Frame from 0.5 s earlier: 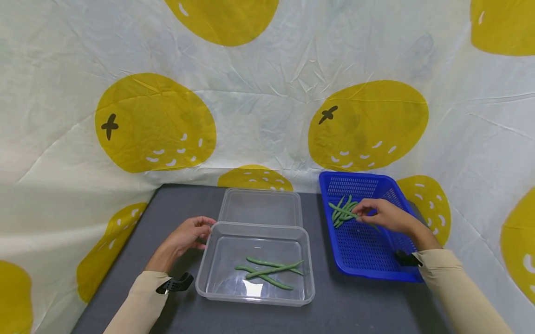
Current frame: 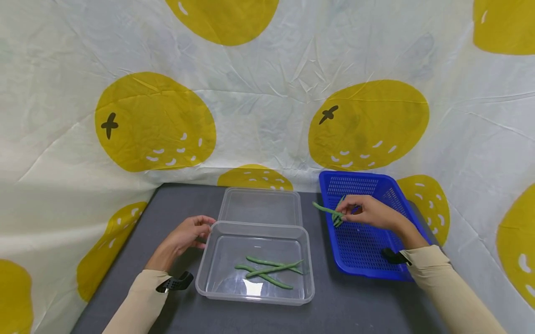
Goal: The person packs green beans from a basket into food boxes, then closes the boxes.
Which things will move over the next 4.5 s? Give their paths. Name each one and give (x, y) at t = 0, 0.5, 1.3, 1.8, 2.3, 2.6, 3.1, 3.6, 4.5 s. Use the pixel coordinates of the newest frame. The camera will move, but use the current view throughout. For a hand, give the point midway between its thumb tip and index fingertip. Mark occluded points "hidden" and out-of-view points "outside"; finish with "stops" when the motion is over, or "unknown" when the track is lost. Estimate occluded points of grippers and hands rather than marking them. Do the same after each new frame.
green bean: (329, 211) (309, 217) (283, 230) (269, 240) (272, 259) stops
right hand: (347, 217) (327, 223) (301, 236) (288, 240) (299, 236) (308, 231) (321, 223) (335, 216) (351, 211)

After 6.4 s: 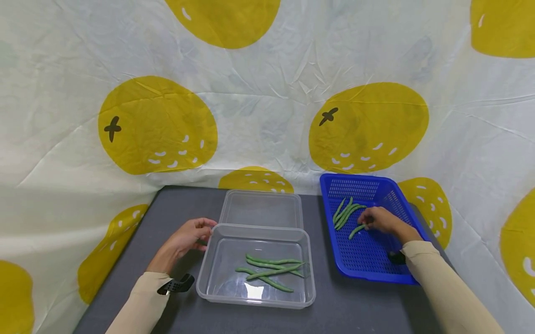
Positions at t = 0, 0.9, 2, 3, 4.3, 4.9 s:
green bean: (357, 229) (351, 219) (333, 217) (304, 226) (268, 245) (270, 266)
right hand: (369, 227) (367, 224) (349, 221) (319, 232) (281, 246) (295, 239)

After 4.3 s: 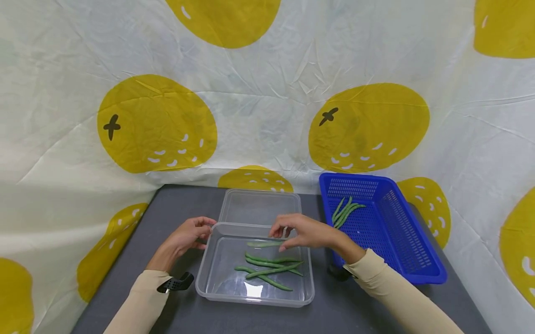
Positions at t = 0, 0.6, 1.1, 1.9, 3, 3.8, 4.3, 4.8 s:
green bean: (267, 244) (270, 265) stops
right hand: (281, 246) (294, 239) (307, 232) (331, 220) (347, 212) (351, 215) (355, 216) (358, 219)

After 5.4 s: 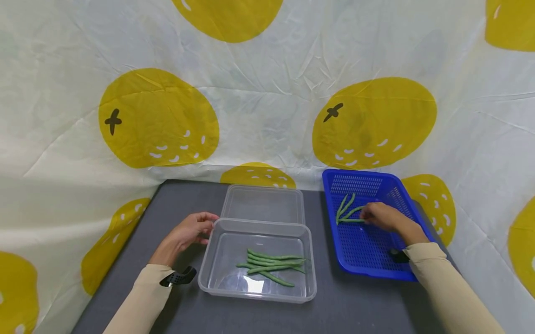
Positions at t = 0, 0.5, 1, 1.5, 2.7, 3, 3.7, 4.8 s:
green bean: (353, 221) (354, 218) (345, 209) (330, 208) (295, 224) (286, 228) (275, 241) (275, 241)
right hand: (370, 222) (370, 221) (359, 214) (345, 214) (310, 231) (300, 235) (294, 231) (347, 209)

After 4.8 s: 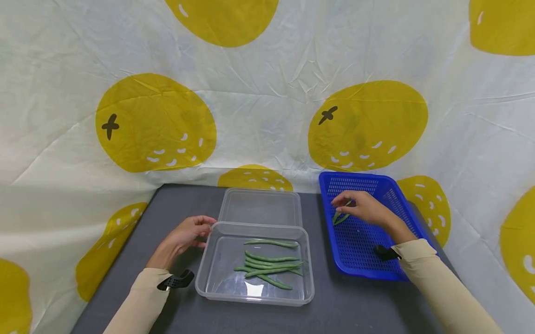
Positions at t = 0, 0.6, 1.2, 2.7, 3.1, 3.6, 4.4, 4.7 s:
green bean: (344, 218) (344, 218) (347, 216) (339, 208) (327, 210) (311, 216) (284, 231) (275, 236)
right hand: (342, 209) (352, 209) (354, 217) (354, 215) (342, 216) (324, 223) (299, 235) (290, 240)

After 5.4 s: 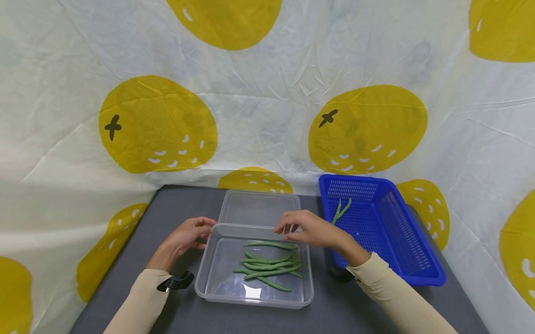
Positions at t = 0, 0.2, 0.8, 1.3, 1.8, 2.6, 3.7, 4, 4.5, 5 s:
green bean: (344, 211) (344, 211) (344, 211) (344, 211) (344, 211) (340, 218) (348, 229) (349, 215) (347, 206) (350, 200)
right hand: (284, 239) (293, 233) (320, 217) (335, 211) (344, 210) (353, 217) (367, 229) (369, 224) (366, 218) (368, 214)

